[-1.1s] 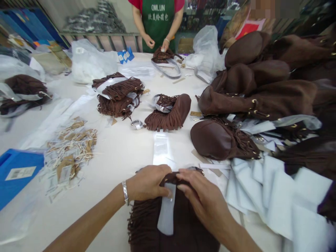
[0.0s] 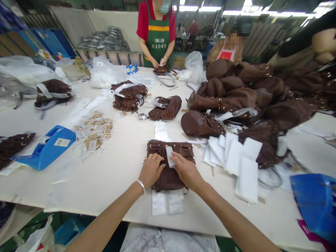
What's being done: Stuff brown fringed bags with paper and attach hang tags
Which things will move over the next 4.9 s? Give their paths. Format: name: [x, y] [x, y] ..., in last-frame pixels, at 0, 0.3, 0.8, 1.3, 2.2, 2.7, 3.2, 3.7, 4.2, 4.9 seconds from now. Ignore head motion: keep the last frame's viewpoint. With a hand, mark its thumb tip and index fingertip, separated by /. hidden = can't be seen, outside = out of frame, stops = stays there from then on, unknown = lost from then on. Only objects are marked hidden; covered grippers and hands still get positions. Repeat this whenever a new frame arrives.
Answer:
brown fringed bag: [170, 165] [170, 164] [169, 163] [169, 163] [168, 162] [166, 157] [166, 158] [162, 161] [163, 161] [166, 157]
left hand: [164, 164]/[164, 161] [162, 164]/[164, 158] [159, 166]/[171, 154] [160, 167]/[168, 156] [162, 166]/[167, 157] [166, 164]/[167, 156] [171, 161]/[170, 156] [167, 164]/[167, 157] stops
right hand: [178, 165]/[169, 158] [178, 169]/[168, 162] [175, 154]/[172, 149] [171, 141]/[169, 142] [167, 138]/[167, 132] [166, 138]/[170, 141] [163, 136]/[170, 140] [163, 134]/[169, 138] [163, 136]/[163, 131] [159, 150]/[160, 150]

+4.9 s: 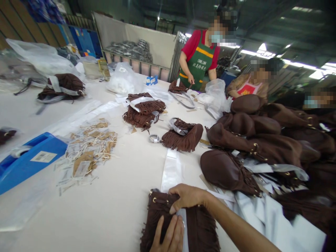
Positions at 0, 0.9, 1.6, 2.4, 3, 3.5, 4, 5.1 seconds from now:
brown fringed bag: [181, 225] [182, 215] outside outside outside outside outside outside
left hand: [181, 236]/[183, 225] [178, 210]/[184, 204] [175, 249]/[186, 228] [175, 251]/[186, 228] outside/[187, 233] [171, 250]/[186, 231] [172, 251]/[186, 231] outside/[187, 229]
right hand: [173, 211]/[172, 205] [168, 203]/[168, 198] [189, 210]/[181, 201] unknown

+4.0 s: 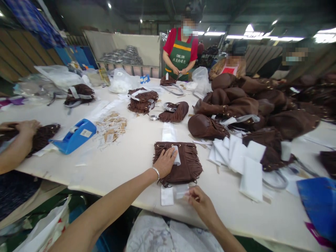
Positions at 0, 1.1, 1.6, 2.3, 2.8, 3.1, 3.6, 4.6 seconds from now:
translucent white paper strip: [182, 192] hidden hidden [183, 203] [186, 200] [182, 206] [187, 201] [196, 200]
left hand: [170, 161]/[176, 152] [166, 164]/[177, 151] [174, 164]/[178, 152] [180, 187]/[180, 155] [179, 185]/[180, 155] [179, 186]/[179, 155] [177, 179]/[179, 154] [169, 173]/[179, 154]

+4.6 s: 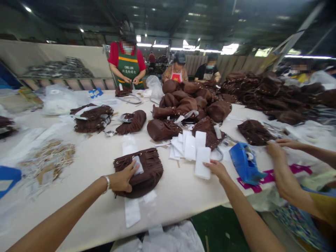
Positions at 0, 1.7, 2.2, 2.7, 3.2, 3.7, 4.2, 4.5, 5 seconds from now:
white foam pad: [203, 162] hidden hidden hidden [148, 193] [148, 190] [148, 190] hidden hidden
left hand: [129, 189]/[139, 165] [136, 173]/[138, 170] [140, 187]/[139, 169] [144, 190]/[139, 169] [137, 190]/[145, 179] [140, 196]/[144, 183] [136, 192]/[144, 183] stops

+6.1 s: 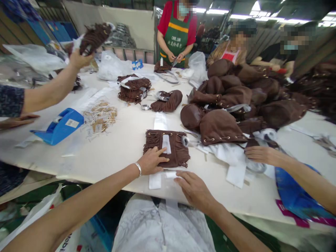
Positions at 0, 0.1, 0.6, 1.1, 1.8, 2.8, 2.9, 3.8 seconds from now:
translucent white paper strip: [172, 192] [171, 193] [169, 192] [168, 153] [167, 149] stops
left hand: [162, 169]/[169, 160] [162, 169]/[169, 160] [162, 170]/[169, 161] [163, 169]/[165, 161] [169, 156]/[169, 143] [169, 153]/[169, 139] stops
right hand: [183, 185]/[175, 180] [186, 204]/[175, 197] [177, 193]/[170, 194] [167, 143]/[168, 146] [171, 143]/[171, 142] [168, 119]/[168, 117] [168, 118]/[168, 115] [168, 137]/[166, 139]

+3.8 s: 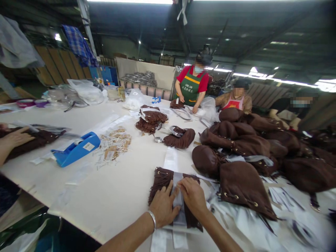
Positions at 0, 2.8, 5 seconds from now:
brown fringed bag: [176, 197] [180, 189] hidden
translucent white paper strip: [178, 200] [180, 187] hidden
left hand: [178, 208]/[179, 188] [179, 197]/[177, 182] unknown
right hand: [181, 185]/[179, 187] [180, 194]/[178, 193] unknown

